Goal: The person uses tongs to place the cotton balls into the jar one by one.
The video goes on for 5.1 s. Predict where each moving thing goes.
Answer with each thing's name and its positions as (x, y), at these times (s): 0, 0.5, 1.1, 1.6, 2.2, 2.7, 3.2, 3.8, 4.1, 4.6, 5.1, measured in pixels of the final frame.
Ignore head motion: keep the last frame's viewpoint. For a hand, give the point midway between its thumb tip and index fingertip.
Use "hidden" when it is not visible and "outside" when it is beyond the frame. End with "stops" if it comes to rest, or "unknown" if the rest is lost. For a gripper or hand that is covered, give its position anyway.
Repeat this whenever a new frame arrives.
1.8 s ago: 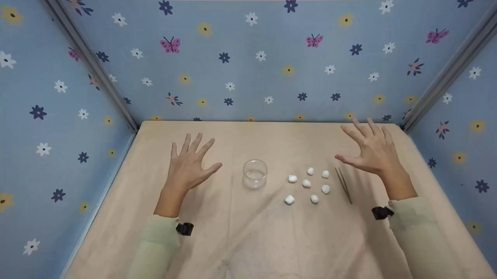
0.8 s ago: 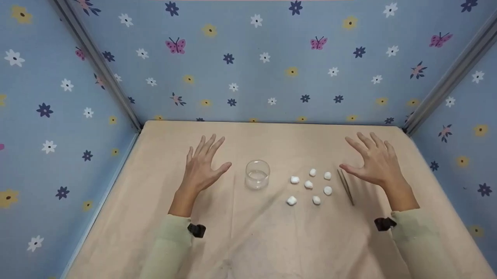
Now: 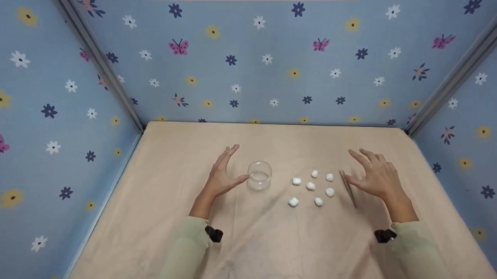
left hand: (238, 156) (243, 159) (251, 163) (250, 168) stops
right hand: (343, 160) (343, 166) (338, 171) (336, 174) (338, 178) (339, 180) (340, 180) stops

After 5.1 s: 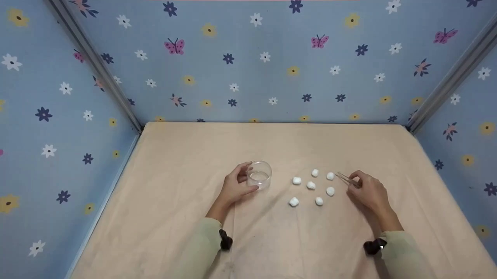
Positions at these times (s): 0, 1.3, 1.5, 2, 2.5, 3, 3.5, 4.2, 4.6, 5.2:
metal tweezers: (351, 181) (350, 176) (349, 177) (347, 178) (346, 179) (346, 180) (346, 180) (348, 174) (346, 172) (342, 168)
white cotton ball: (330, 176) (330, 176) (330, 176) (330, 176) (330, 176) (330, 177) (330, 176) (333, 170) (330, 168) (325, 163)
right hand: (344, 178) (345, 174) (344, 174) (342, 176) (341, 178) (340, 178) (340, 178) (345, 172) (342, 171) (338, 166)

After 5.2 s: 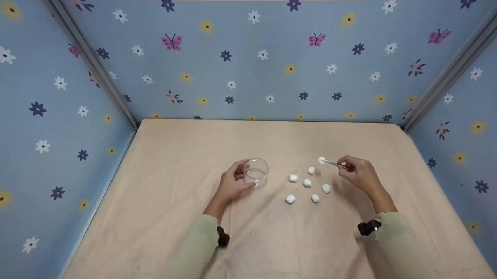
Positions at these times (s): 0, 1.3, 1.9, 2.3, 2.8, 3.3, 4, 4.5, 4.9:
metal tweezers: (338, 165) (320, 161) (310, 161) (304, 161) (291, 164) (282, 163) (279, 165) stops
white cotton ball: (322, 160) (305, 158) (295, 158) (289, 158) (277, 161) (268, 161) (264, 164) stops
right hand: (334, 163) (318, 160) (307, 160) (301, 159) (288, 162) (281, 162) (276, 164) stops

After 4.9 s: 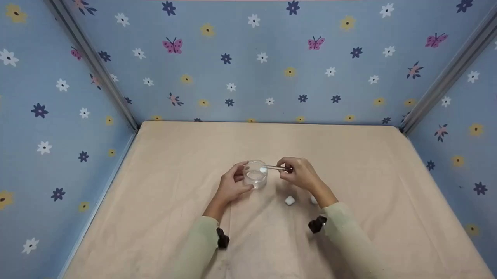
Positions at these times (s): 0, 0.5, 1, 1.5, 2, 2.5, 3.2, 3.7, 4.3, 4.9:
metal tweezers: (277, 168) (277, 168) (279, 169) (285, 168) (295, 168) (303, 170) (305, 176) (306, 179) (306, 179) (307, 172)
right hand: (275, 166) (274, 167) (276, 168) (283, 167) (291, 166) (299, 168) (303, 174) (303, 178) (302, 178) (304, 170)

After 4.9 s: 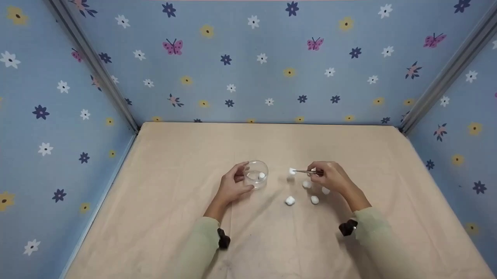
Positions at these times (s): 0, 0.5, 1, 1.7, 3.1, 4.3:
metal tweezers: (308, 172) (306, 167) (299, 165) (286, 165) (270, 164) (289, 162)
white cotton ball: (292, 171) (291, 166) (284, 164) (270, 164) (248, 175) (248, 175)
right hand: (305, 170) (303, 166) (297, 163) (283, 163) (270, 162) (287, 160)

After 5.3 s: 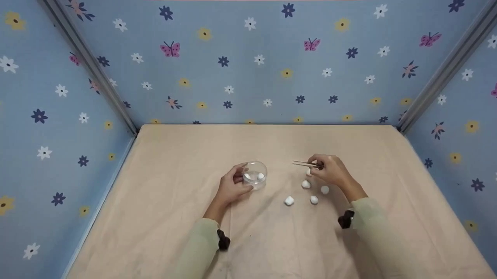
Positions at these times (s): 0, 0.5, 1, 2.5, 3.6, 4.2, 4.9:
metal tweezers: (308, 164) (317, 165) (323, 170) (324, 174) (323, 166) (320, 164) (309, 162)
white cotton ball: (308, 172) (308, 172) (308, 172) (309, 173) (309, 164) (306, 162) (294, 161)
right hand: (305, 162) (315, 163) (320, 168) (319, 173) (321, 164) (317, 162) (306, 160)

